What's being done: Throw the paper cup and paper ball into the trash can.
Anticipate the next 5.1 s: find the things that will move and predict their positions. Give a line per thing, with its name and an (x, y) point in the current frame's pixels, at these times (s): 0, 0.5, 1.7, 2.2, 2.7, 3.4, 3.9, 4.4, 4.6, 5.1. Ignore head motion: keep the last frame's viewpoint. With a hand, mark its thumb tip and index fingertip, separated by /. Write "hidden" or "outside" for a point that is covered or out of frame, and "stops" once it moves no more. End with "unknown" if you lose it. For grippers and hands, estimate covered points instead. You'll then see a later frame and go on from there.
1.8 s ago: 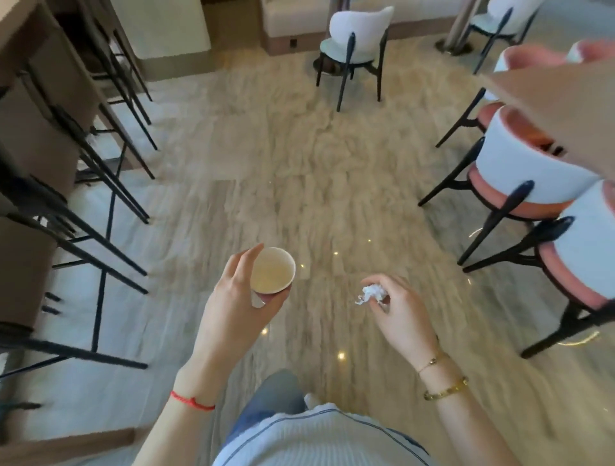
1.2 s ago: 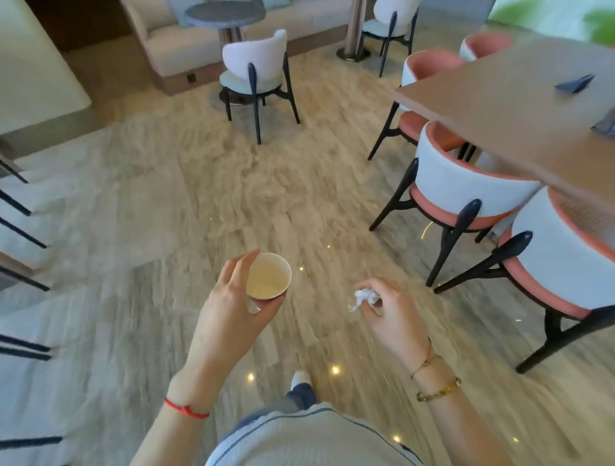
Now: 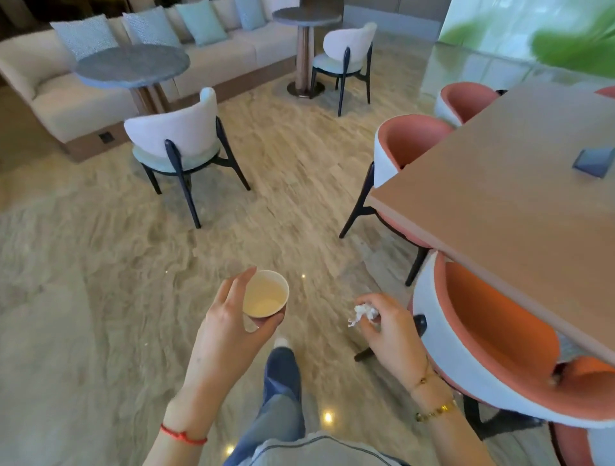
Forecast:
red paper cup: (264, 296) (268, 126) (338, 31) (376, 12) (420, 2) (469, 0) (510, 18) (531, 45) (532, 54) (531, 55)
crumpled white paper ball: (365, 313) (331, 160) (367, 56) (395, 41) (437, 28) (476, 24) (512, 37) (530, 60) (523, 67) hidden
left hand: (282, 320)/(256, 271) (278, 144)/(265, 117) (339, 42)/(337, 30) (377, 23)/(379, 13) (420, 11)/(422, 3) (466, 10)/(472, 3) (504, 27)/(514, 21) (525, 52)/(535, 49) (525, 60)/(536, 58) (533, 53)/(537, 55)
right hand: (361, 318)/(356, 306) (330, 164)/(326, 156) (365, 58)/(364, 54) (394, 42)/(395, 39) (436, 28)/(436, 26) (475, 25)/(478, 22) (511, 36)/(513, 36) (530, 59)/(530, 61) (527, 65)/(530, 70) (535, 59)/(539, 62)

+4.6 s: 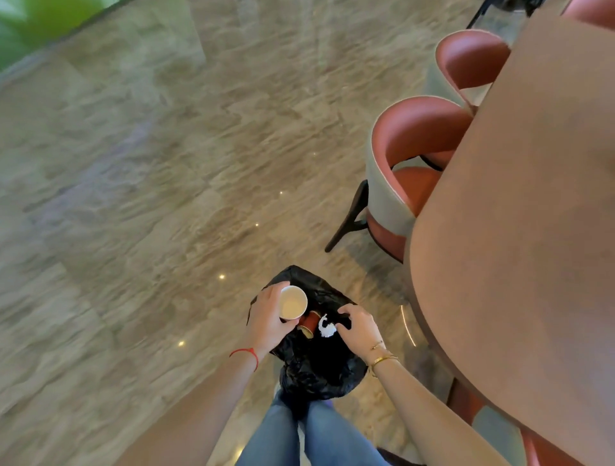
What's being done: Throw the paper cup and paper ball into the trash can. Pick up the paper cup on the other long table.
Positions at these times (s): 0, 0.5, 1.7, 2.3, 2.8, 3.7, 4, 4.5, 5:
left hand: (302, 320)/(288, 283) (292, 303)/(291, 285) outside outside unknown
right hand: (337, 322)/(339, 310) (350, 315)/(353, 298) outside outside unknown

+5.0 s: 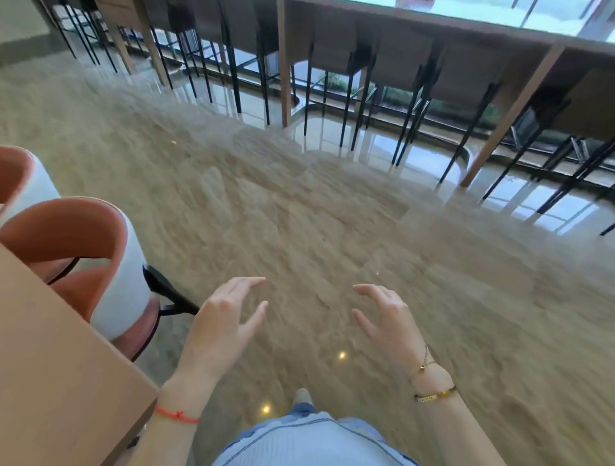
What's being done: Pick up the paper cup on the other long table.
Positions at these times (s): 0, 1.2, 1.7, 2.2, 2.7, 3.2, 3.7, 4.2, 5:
left hand: (265, 306)/(264, 282) (213, 99)/(209, 93) (172, 57)/(170, 52) (154, 39)/(151, 36) (136, 16)/(132, 12) outside outside outside outside
right hand: (354, 313)/(354, 291) (259, 100)/(256, 94) (216, 62)/(214, 57) (194, 44)/(192, 40) (170, 16)/(168, 14) outside outside outside outside

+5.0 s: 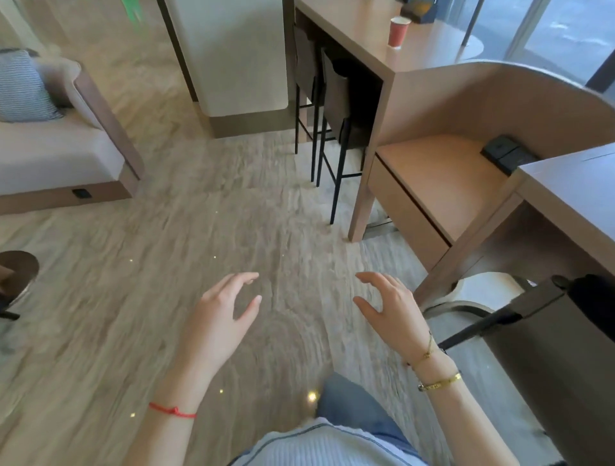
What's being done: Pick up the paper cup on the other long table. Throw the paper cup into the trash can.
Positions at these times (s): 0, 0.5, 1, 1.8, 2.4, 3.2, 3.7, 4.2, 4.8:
red paper cup: (398, 33) (398, 33) (398, 33) (398, 33) (398, 32) (381, 45) (347, 88) (297, 159) (225, 316)
left hand: (256, 302)/(256, 281) (273, 153)/(273, 142) (288, 76)/(290, 66) (362, 17)/(369, 7) (370, 38)/(375, 35) (357, 41)/(365, 37) (354, 68)/(363, 68) (337, 132)/(346, 136) (330, 281)/(341, 300)
right hand: (355, 298)/(357, 275) (331, 159)/(333, 149) (329, 85)/(333, 76) (381, 34)/(391, 29) (387, 30)/(406, 19) (369, 39)/(391, 30) (341, 79)/(356, 78) (298, 147)/(300, 154) (244, 293)/(206, 333)

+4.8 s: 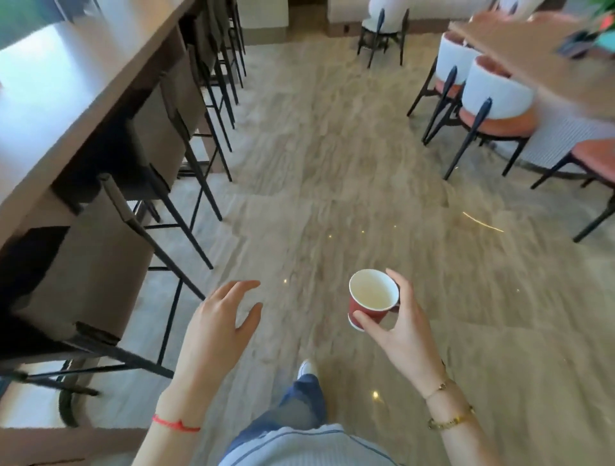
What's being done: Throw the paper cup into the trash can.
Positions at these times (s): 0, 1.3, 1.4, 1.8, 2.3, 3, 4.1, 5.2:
red paper cup: (372, 298) (410, 76) (407, 71) (402, 37) (407, 23) (408, 3) outside outside
left hand: (261, 306)/(259, 283) (363, 72)/(362, 68) (361, 67)/(361, 63) (364, 35)/(364, 33) (375, 19)/(374, 18) outside outside outside
right hand: (354, 316)/(385, 270) (403, 76)/(419, 62) (400, 71)/(414, 58) (396, 37)/(409, 27) (402, 23)/(412, 15) (403, 3)/outside outside outside

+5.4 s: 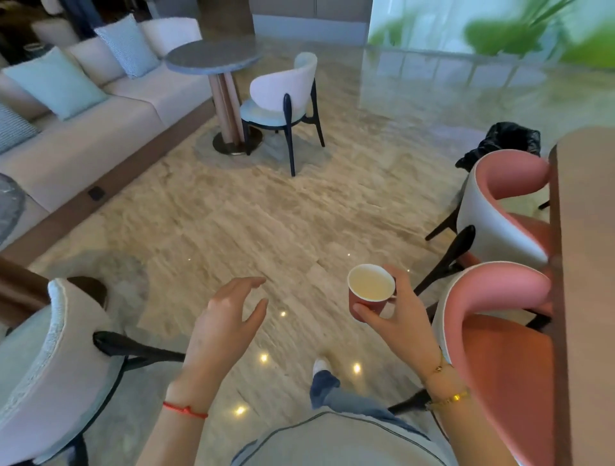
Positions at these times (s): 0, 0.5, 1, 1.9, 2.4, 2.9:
red paper cup: (370, 290) (383, 169) (404, 98) (489, 59) (520, 62) (534, 79)
left hand: (266, 301)/(264, 280) (310, 171)/(311, 161) (353, 92)/(355, 86) (444, 49)/(448, 46) (480, 43)/(485, 41) (505, 44)/(509, 44)
right hand: (354, 306)/(377, 267) (370, 178)/(392, 154) (392, 104)/(415, 88) (478, 62)/(500, 53) (510, 63)/(532, 58) (523, 79)/(543, 79)

